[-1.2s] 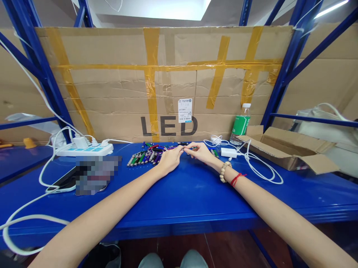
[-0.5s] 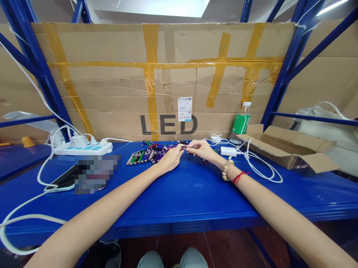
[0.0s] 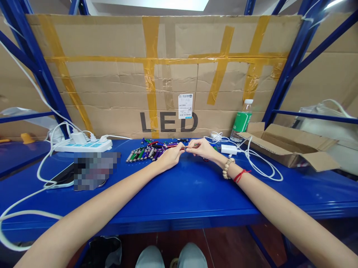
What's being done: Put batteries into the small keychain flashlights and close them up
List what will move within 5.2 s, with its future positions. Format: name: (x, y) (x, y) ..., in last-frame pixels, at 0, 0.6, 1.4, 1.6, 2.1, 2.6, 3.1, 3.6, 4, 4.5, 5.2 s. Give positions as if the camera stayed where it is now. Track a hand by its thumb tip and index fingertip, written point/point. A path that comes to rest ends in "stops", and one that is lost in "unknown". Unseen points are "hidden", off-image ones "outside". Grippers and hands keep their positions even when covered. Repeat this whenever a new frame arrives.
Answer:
right hand: (185, 150)/(189, 151) (182, 148)/(188, 151) (181, 146)/(188, 150) (181, 147)/(188, 150) (181, 146)/(182, 145) (183, 147)/(182, 144) (182, 148)/(183, 147) (178, 149)/(183, 151) (180, 147)/(185, 149) (180, 146)/(186, 149) (178, 146)/(179, 149)

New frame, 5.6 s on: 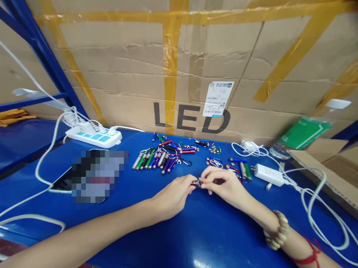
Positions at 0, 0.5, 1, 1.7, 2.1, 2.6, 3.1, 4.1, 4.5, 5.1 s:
red keychain flashlight: (195, 183) (197, 192) (195, 190) (193, 183) (194, 181) (194, 185) (196, 190) (193, 188) (192, 187) (194, 192)
left hand: (193, 187)/(198, 191) (195, 194)/(200, 199) (194, 193)/(196, 194) (194, 186)/(198, 184) (193, 182)/(199, 180) (193, 186)/(198, 190) (195, 191)/(199, 196) (197, 188)/(197, 193) (196, 189)/(197, 188) (198, 194)/(198, 193)
right hand: (200, 187)/(206, 192) (196, 191)/(209, 198) (193, 193)/(207, 198) (196, 184)/(203, 190) (199, 183)/(197, 179) (198, 186)/(201, 192) (197, 190)/(203, 197) (196, 186)/(198, 204) (201, 180)/(205, 200) (205, 180)/(209, 193)

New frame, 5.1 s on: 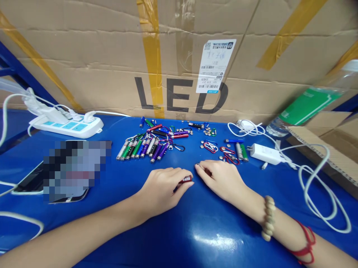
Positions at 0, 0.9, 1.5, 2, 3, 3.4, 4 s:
silver button battery: (221, 158) (221, 158) (221, 158) (221, 158) (205, 153) (200, 156) (204, 152)
right hand: (198, 166)/(202, 178) (227, 156)/(227, 153) (226, 153)/(219, 144) (221, 144)/(214, 138) (208, 152)/(205, 148) (203, 159)/(202, 154) (206, 155)/(207, 149)

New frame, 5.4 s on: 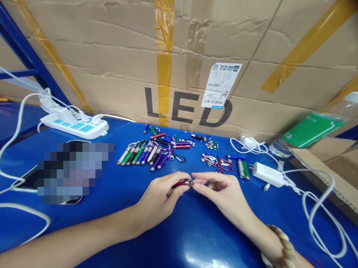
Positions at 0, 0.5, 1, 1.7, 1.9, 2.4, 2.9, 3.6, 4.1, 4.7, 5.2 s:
red keychain flashlight: (182, 183) (182, 185) (183, 185) (183, 184) (184, 185) (186, 192) (186, 196) (185, 191) (183, 191) (184, 189) (181, 185)
silver button battery: (191, 182) (190, 183) (189, 185) (190, 183) (191, 185) (192, 193) (192, 196) hidden hidden hidden hidden
left hand: (185, 185)/(192, 186) (186, 186)/(190, 191) (187, 186)/(193, 191) (186, 186)/(192, 186) (186, 186)/(194, 186) (185, 192)/(190, 196) (186, 195)/(185, 203) (186, 193)/(185, 197) (187, 195)/(188, 196) (187, 192)/(194, 190) (185, 187)/(188, 183)
right hand: (193, 185)/(190, 176) (190, 186)/(189, 181) (191, 190)/(192, 192) (191, 188)/(188, 183) (192, 188)/(190, 186) (192, 195)/(193, 201) (188, 200)/(198, 206) (188, 192)/(201, 199) (190, 191)/(189, 214) (190, 186)/(196, 209) (191, 186)/(189, 183)

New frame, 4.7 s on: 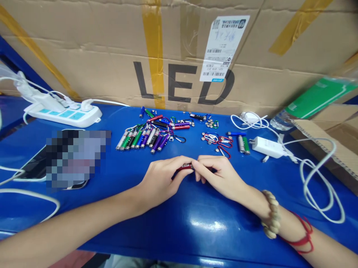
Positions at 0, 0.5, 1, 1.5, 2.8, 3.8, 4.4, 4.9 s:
left hand: (189, 168)/(195, 166) (186, 165)/(189, 161) (188, 164)/(191, 162) (187, 166)/(192, 169) (189, 170)/(191, 168) (185, 165)/(192, 161) (185, 168)/(187, 170) (186, 172)/(187, 176)
right hand: (192, 163)/(198, 183) (192, 163)/(190, 160) (192, 164)/(190, 160) (193, 170)/(198, 170) (189, 171)/(200, 171) (191, 166)/(189, 158) (193, 170)/(192, 173) (193, 173)/(194, 179)

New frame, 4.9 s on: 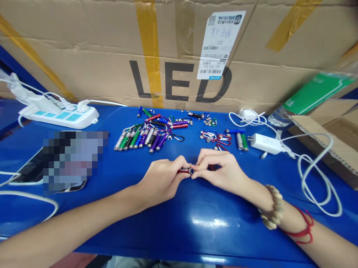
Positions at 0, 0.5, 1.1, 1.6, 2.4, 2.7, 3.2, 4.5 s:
red keychain flashlight: (185, 170) (186, 171) (186, 171) (184, 169) (186, 167) (185, 165) (187, 162) (187, 170)
left hand: (185, 171)/(186, 174) (187, 171)/(184, 175) (187, 170)/(183, 175) (189, 169)/(185, 171) (190, 169)/(195, 165) (188, 168)/(193, 162) (186, 164)/(194, 161) (185, 170)/(187, 176)
right hand: (191, 172)/(193, 178) (189, 176)/(200, 179) (188, 175)/(203, 178) (188, 172)/(204, 175) (188, 168)/(200, 172) (190, 165)/(191, 160) (193, 165)/(191, 161) (188, 172)/(203, 177)

